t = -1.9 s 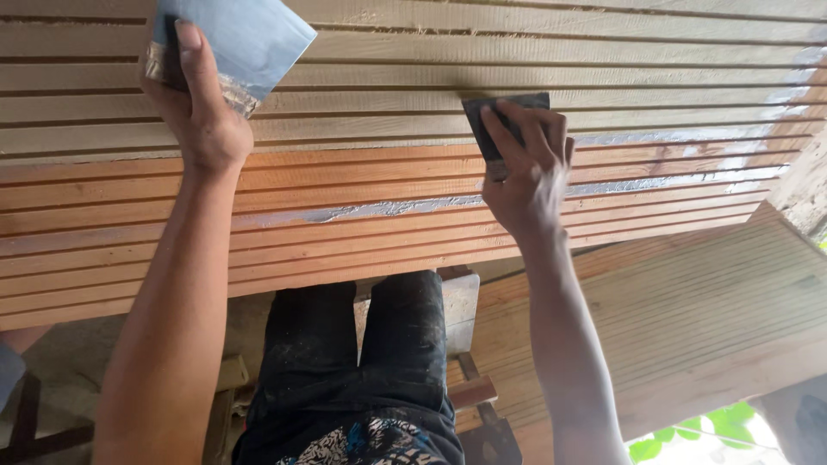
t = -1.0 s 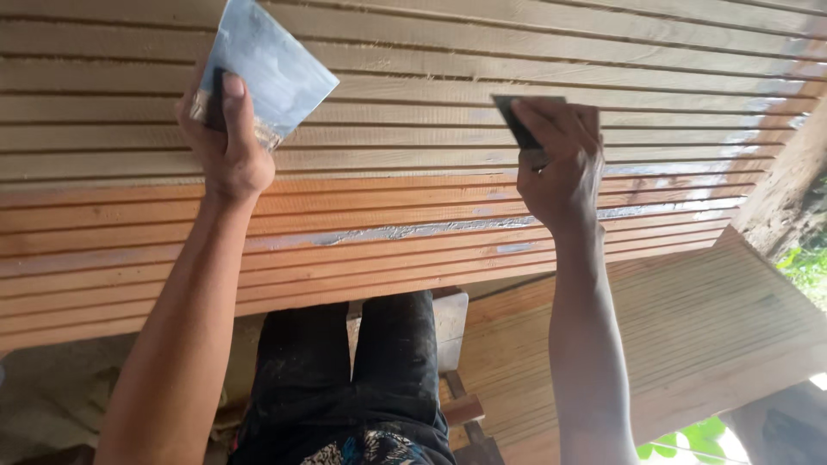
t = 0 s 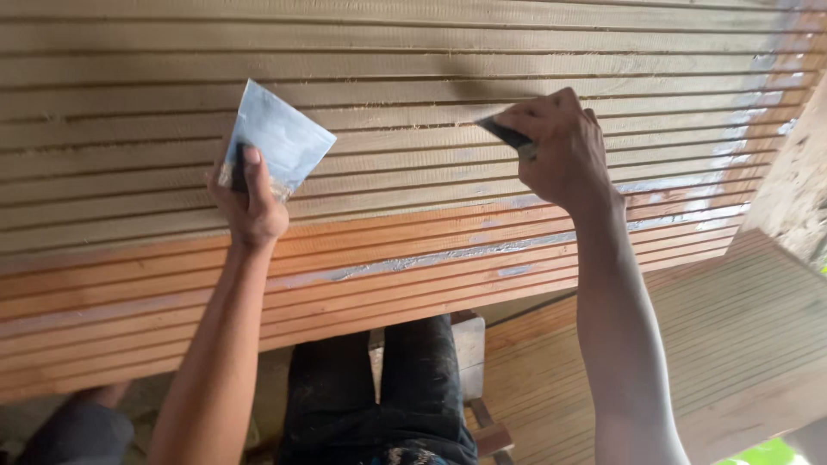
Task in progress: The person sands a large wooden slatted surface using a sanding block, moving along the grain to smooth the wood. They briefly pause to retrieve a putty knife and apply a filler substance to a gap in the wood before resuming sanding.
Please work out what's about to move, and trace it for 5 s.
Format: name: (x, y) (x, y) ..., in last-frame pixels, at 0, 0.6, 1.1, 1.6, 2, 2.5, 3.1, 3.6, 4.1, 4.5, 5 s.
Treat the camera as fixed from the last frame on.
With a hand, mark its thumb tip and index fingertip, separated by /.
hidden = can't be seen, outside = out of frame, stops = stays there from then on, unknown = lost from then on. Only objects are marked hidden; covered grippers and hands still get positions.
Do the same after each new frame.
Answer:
large metal putty scraper: (278, 139) (272, 134) (508, 363) (649, 457) outside (575, 361) (151, 126) (157, 122) (154, 111) (164, 117) (156, 114)
small metal putty scraper: (504, 132) (512, 133) (583, 428) (794, 429) (724, 426) (655, 398) (456, 69) outside outside outside outside
left hand: (253, 154)/(268, 151) (238, 142)/(257, 135) (521, 392)/(520, 349) outside/(638, 432) outside/(636, 441) (582, 373)/(560, 339) (97, 148)/(105, 109) (116, 142)/(149, 114) (128, 139)/(192, 137) (134, 136)/(199, 143) (128, 140)/(193, 143)
right hand: (526, 144)/(496, 119) (536, 146)/(510, 115) (584, 459)/(594, 458) outside/(815, 391) (699, 414)/(736, 386) (638, 388)/(680, 385) (458, 70)/(455, 43) outside outside outside outside

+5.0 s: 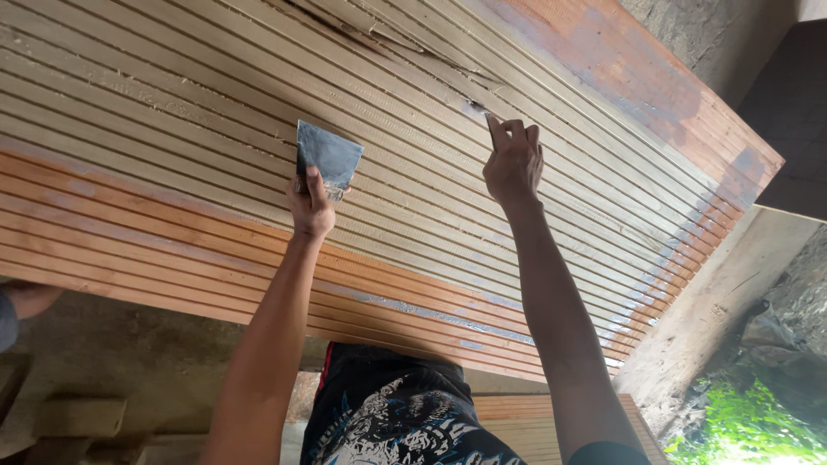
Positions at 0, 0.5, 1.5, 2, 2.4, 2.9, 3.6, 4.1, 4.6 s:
large metal putty scraper: (328, 156) (329, 155) (329, 155) (330, 155) (332, 155) (331, 151) (411, 243) (606, 449) outside
small metal putty scraper: (488, 119) (486, 122) (499, 114) (494, 111) (498, 128) (483, 128) (551, 210) outside outside
left hand: (313, 166)/(330, 177) (317, 166)/(329, 185) (315, 169)/(323, 191) (318, 169)/(324, 193) (319, 169)/(326, 193) (317, 167)/(333, 185) (395, 253)/(408, 232) (612, 452)/(614, 438) outside
right hand: (499, 149)/(490, 115) (499, 145)/(489, 120) (517, 121)/(505, 108) (519, 130)/(505, 117) (510, 153)/(508, 129) (487, 156)/(487, 123) (542, 225)/(538, 204) outside outside

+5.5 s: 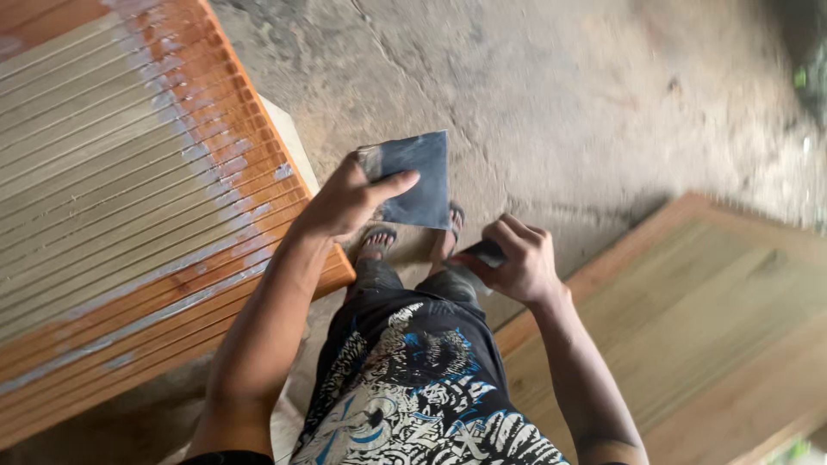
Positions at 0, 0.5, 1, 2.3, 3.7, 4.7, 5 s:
large metal putty scraper: (411, 178) (445, 151) outside outside outside outside outside
small metal putty scraper: (478, 256) (446, 73) outside outside outside outside outside
left hand: (418, 191)/(423, 180) (419, 111)/(439, 107) outside outside outside outside outside
right hand: (458, 255)/(493, 239) (448, 29)/(457, 50) outside outside outside outside outside

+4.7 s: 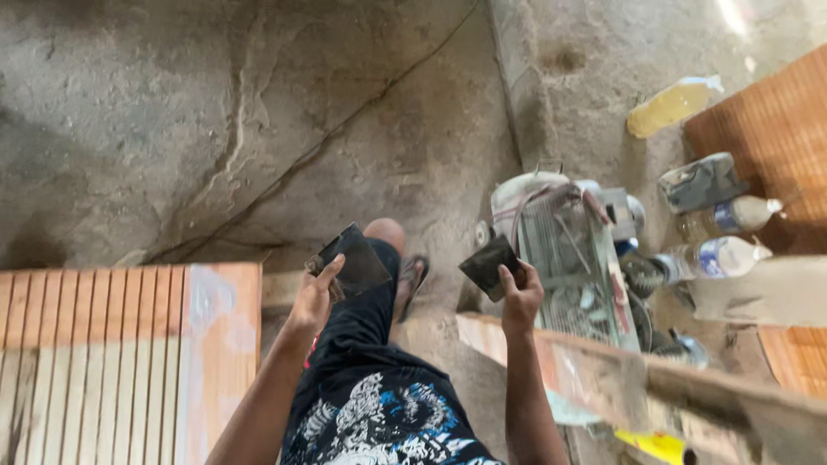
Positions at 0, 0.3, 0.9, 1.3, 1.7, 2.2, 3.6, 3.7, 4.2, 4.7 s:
large metal putty scraper: (351, 264) (370, 162) outside outside outside outside outside outside outside outside
small metal putty scraper: (490, 266) (465, 204) (475, 108) outside outside outside hidden hidden hidden hidden
left hand: (342, 261)/(346, 263) (352, 151)/(358, 162) outside outside outside outside outside outside outside outside
right hand: (503, 270)/(510, 263) (476, 205)/(486, 194) (472, 102)/(474, 105) outside outside outside outside outside outside outside

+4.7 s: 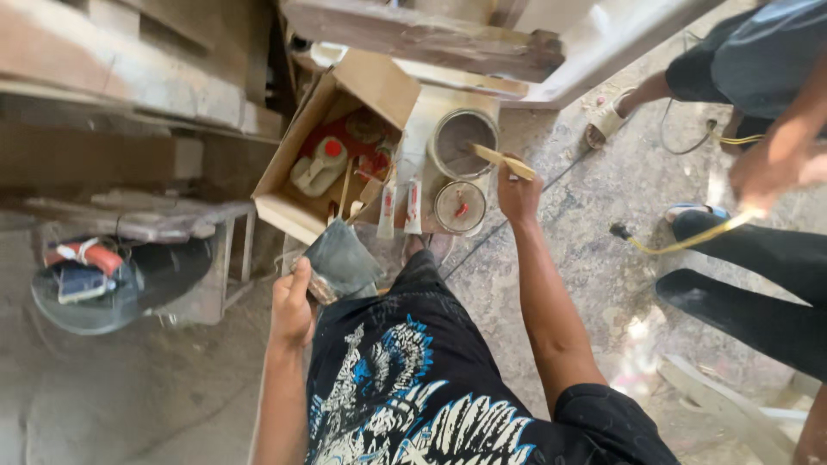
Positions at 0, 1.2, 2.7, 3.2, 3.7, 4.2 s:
large metal putty scraper: (339, 262) (393, 147) (444, 144) (461, 152) (442, 167) (393, 236)
wooden stirring stick: (501, 160) (580, 185) (502, 264) (623, 306) (616, 251) (497, 157)
left hand: (303, 263)/(328, 276) (385, 131)/(379, 151) (412, 115)/(420, 146) (433, 123)/(434, 160) (412, 149)/(418, 181) (364, 223)/(382, 230)
right hand: (500, 163)/(502, 156) (630, 215)/(612, 203) (524, 310)/(518, 298) (657, 360)/(665, 332) (670, 289)/(660, 267) (494, 190)/(484, 190)

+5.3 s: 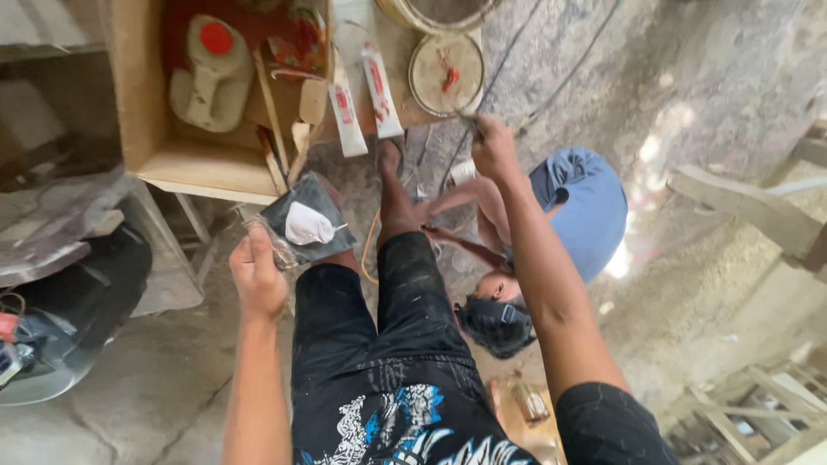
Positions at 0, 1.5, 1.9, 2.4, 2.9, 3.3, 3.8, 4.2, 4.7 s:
large metal putty scraper: (305, 223) (354, 227) (331, 224) (337, 251) outside outside outside outside outside
small metal putty scraper: (468, 121) (441, 104) (473, 135) (497, 251) outside outside outside outside outside
left hand: (259, 223)/(282, 242) (309, 236)/(325, 260) (266, 238)/(297, 244) (274, 276)/(298, 258) outside/(218, 446) outside outside outside outside
right hand: (483, 127)/(472, 107) (455, 123)/(444, 99) (484, 129)/(466, 113) (530, 252)/(490, 212) outside outside outside outside outside

